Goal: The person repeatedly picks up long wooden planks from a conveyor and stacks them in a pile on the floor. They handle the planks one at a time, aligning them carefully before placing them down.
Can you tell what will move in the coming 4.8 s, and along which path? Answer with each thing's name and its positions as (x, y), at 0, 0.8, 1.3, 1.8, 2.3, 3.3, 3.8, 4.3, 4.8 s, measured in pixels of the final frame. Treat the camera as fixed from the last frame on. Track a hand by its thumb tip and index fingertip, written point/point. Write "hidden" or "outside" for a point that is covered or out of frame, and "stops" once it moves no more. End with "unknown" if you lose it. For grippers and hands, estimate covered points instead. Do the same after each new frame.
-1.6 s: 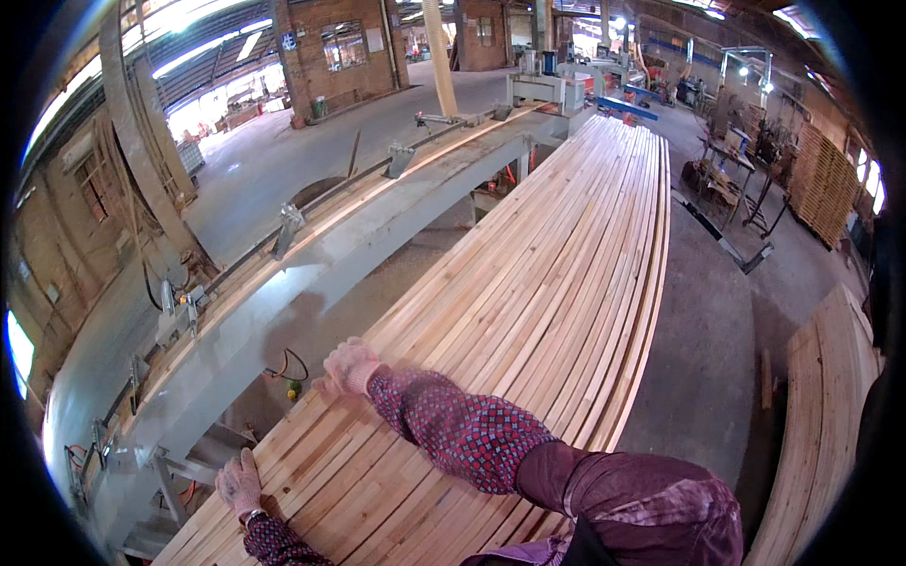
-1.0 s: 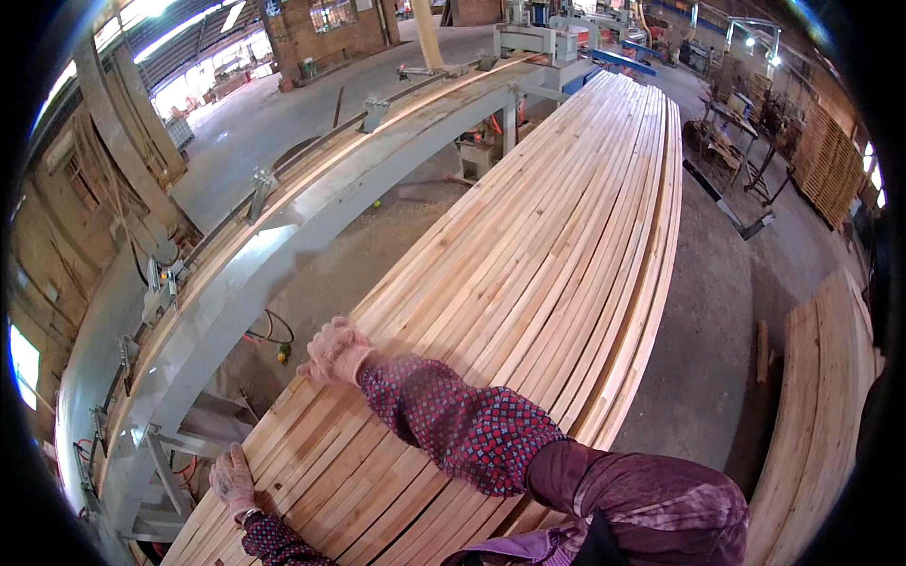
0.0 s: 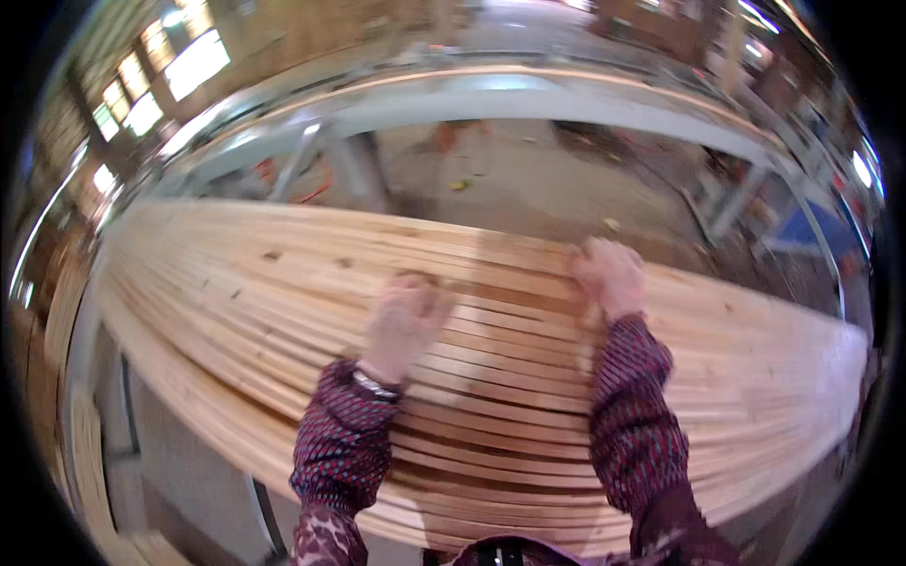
large bundle of long wooden planks: (474, 368) (333, 380) (318, 366) (311, 368) (319, 368) (578, 299) (702, 284) stops
left hand: (453, 303)/(446, 294) (400, 232)/(382, 242) (416, 239)/(402, 250) (395, 246)/(378, 258) (380, 255)/(367, 269) (331, 238)/(328, 235) (479, 283)/(460, 246) (649, 424)/(624, 386) (725, 404)/(725, 380)
right hand: (579, 254)/(595, 259) (587, 261)/(602, 267) (611, 258)/(621, 262) (591, 268)/(598, 268) (571, 259)/(582, 259) (482, 251)/(486, 222) (616, 560)/(609, 562) (697, 556)/(686, 558) outside

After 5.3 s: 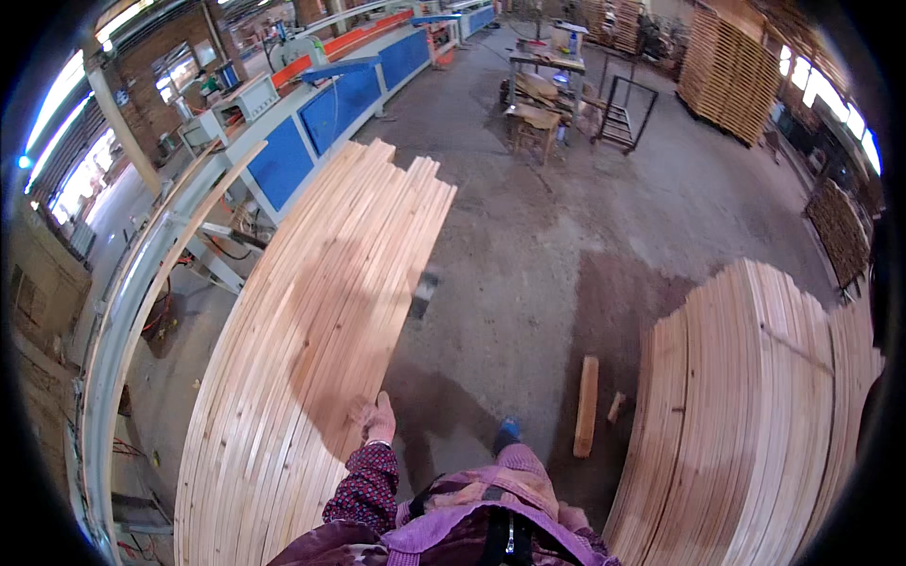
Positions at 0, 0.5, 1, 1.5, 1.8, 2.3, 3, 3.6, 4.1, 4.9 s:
left hand: (386, 409)/(365, 404) (379, 389)/(348, 418) (356, 265)/(336, 271) (355, 182)/(335, 196) (357, 183)/(336, 195) (365, 195)/(343, 202) (331, 204)/(330, 224) (350, 205)/(342, 216) (353, 202)/(347, 215) (268, 172)/(267, 182)
right hand: (555, 513)/(560, 513) (582, 297)/(584, 305) (572, 289)/(574, 291) (545, 191)/(540, 193) (512, 164)/(517, 170) (450, 151)/(453, 156) (390, 161)/(393, 165) (345, 162)/(350, 167) (265, 161)/(268, 171) (239, 180)/(243, 187)

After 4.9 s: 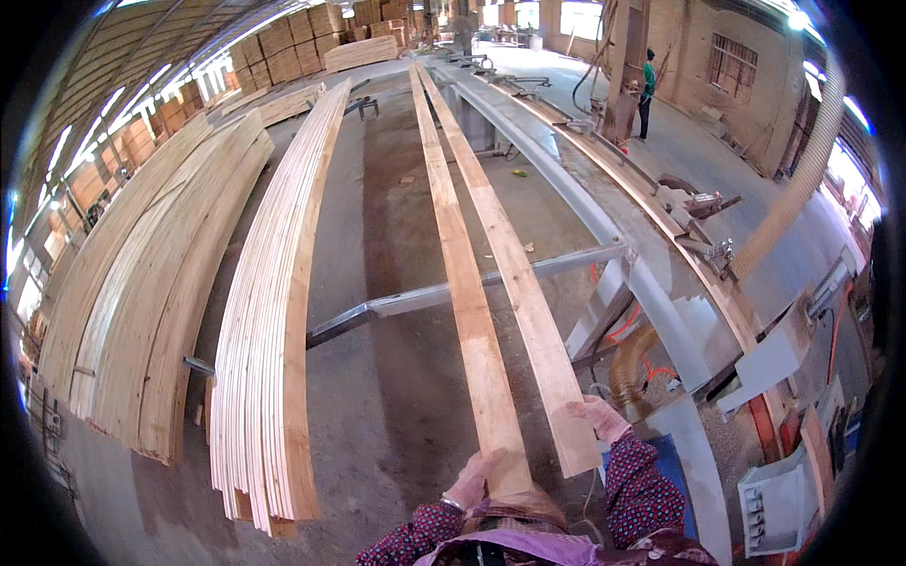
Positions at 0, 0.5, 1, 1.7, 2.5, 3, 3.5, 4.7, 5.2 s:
pair of long wooden planks: (484, 255) (478, 251) (478, 269) (393, 382) (314, 318) (306, 332) (297, 321) (311, 401) (317, 379)
long wooden plank: hidden hidden hidden hidden hidden hidden hidden (508, 254) (530, 253)
left hand: (503, 457)/(509, 447) (509, 453)/(498, 451) (564, 453)/(527, 428) (417, 563)/(394, 519) (362, 552)/(356, 541) (348, 543)/(351, 538) (352, 553)/(338, 541) (309, 532)/(326, 520) (331, 525)/(301, 517)
right hand: (568, 404)/(559, 407) (530, 413)/(541, 417) (518, 433)/(536, 422) (380, 350)/(385, 368) (321, 392)/(345, 386) (307, 382)/(334, 375) (308, 425)/(337, 412) (522, 385)/(525, 371) (625, 366)/(617, 373)

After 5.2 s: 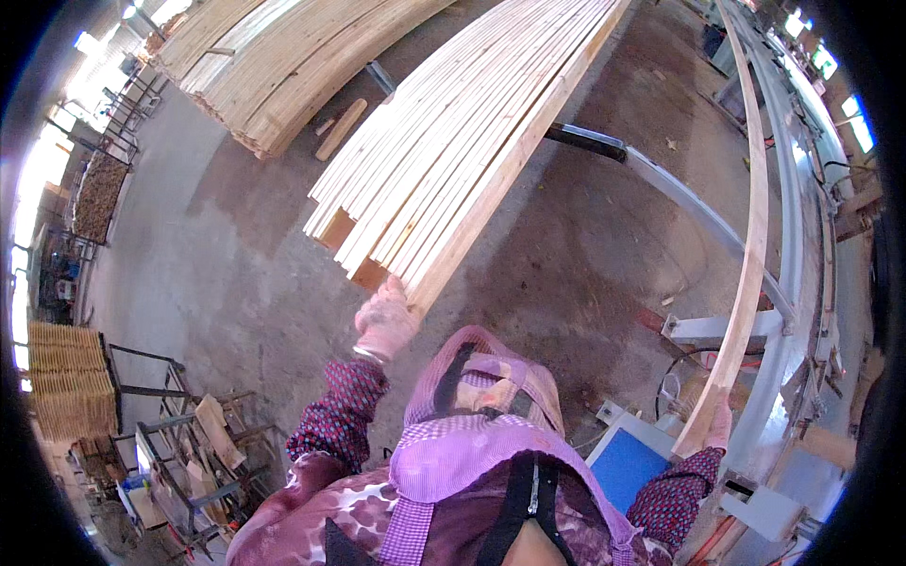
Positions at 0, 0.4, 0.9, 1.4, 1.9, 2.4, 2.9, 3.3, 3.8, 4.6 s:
long wooden plank: (755, 241) (663, 205) (634, 170) (617, 120) (575, 113) (548, 114) (546, 113) (551, 105) (517, 163) (517, 163)
left hand: (421, 307)/(395, 279) (560, 394)/(551, 334) (504, 385)/(490, 343) (445, 378)/(445, 347) (439, 357)/(432, 335) (431, 340)/(417, 327) (423, 331)/(414, 322) (431, 326)/(425, 319) (502, 240)/(480, 193) (487, 216)/(472, 189)
right hand: (722, 392)/(708, 389) (591, 337)/(591, 330) (583, 239)/(566, 244) (551, 217)/(559, 216) (518, 188)/(537, 195) (505, 164)/(528, 176) (501, 153)/(529, 170) (502, 233)/(510, 243) (567, 360)/(572, 359) (555, 364)/(557, 368)

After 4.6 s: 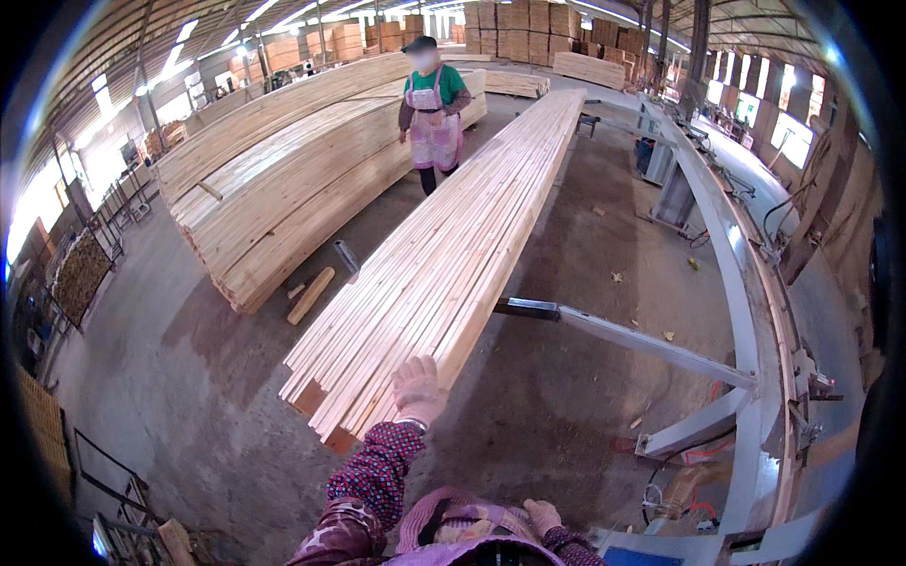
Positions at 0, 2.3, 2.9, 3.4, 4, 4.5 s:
long wooden plank: hidden (607, 343) (552, 368) (516, 377) (491, 362) (473, 360)
left hand: (439, 389)/(425, 367) (557, 510)/(525, 460) (485, 518)/(460, 481) (431, 537)/(433, 497) (407, 498)/(411, 494) (369, 487)/(376, 475)
right hand: (523, 507)/(527, 510) (576, 433)/(580, 429) (555, 382)/(542, 383) (512, 365)/(510, 373) (483, 331)/(491, 346) (473, 317)/(481, 332)

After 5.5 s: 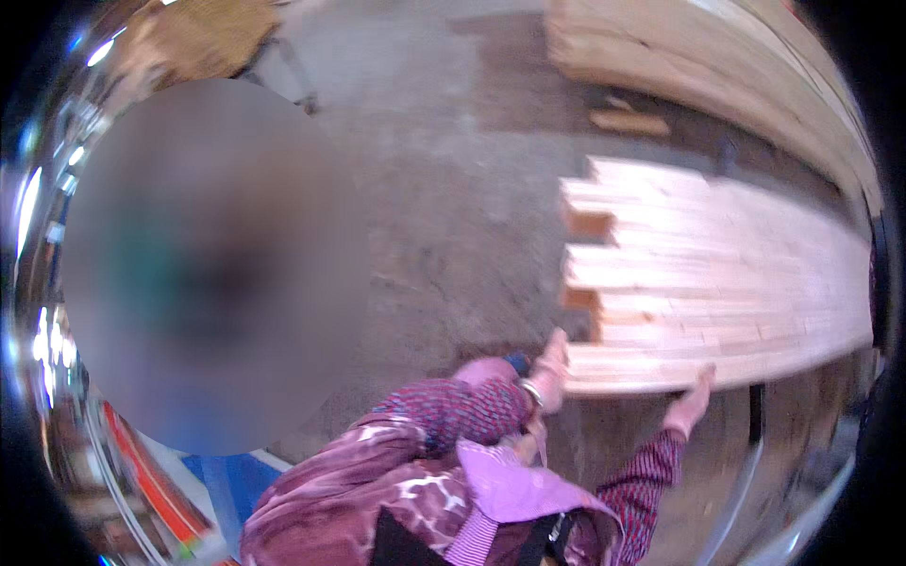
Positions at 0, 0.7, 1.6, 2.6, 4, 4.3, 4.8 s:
long wooden plank: (722, 379) (741, 372) (762, 370) stops
long wooden plank: hidden hidden hidden outside (705, 440) (697, 440) (675, 435)
left hand: (565, 331)/(574, 356) (566, 326)/(595, 348) (601, 367)/(633, 321) (607, 347)/(634, 306) (539, 441)/(561, 432) (564, 413)/(569, 421) (555, 383)/(569, 410)
right hand: (708, 372)/(710, 365) (716, 363)/(717, 358) (574, 443)/(583, 445) outside (638, 434)/(630, 435) (657, 430)/(649, 428) (700, 404)/(688, 404)

